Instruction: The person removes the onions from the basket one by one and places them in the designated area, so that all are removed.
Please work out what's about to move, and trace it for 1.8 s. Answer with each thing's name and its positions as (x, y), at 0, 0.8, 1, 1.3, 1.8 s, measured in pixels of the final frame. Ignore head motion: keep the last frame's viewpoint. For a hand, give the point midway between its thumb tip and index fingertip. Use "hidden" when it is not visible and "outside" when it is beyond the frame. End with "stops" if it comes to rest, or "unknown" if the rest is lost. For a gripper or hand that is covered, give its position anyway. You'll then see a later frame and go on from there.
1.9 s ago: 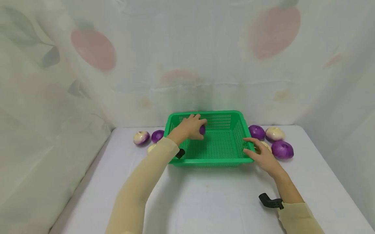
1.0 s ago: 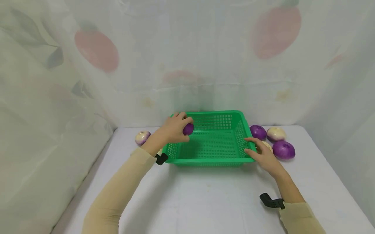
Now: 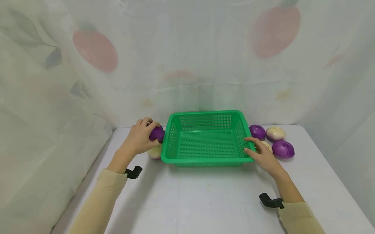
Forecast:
purple onion: (156, 134) (141, 144) (140, 148) (140, 149) (141, 151)
left hand: (154, 134) (139, 145) (138, 148) (138, 149) (139, 151)

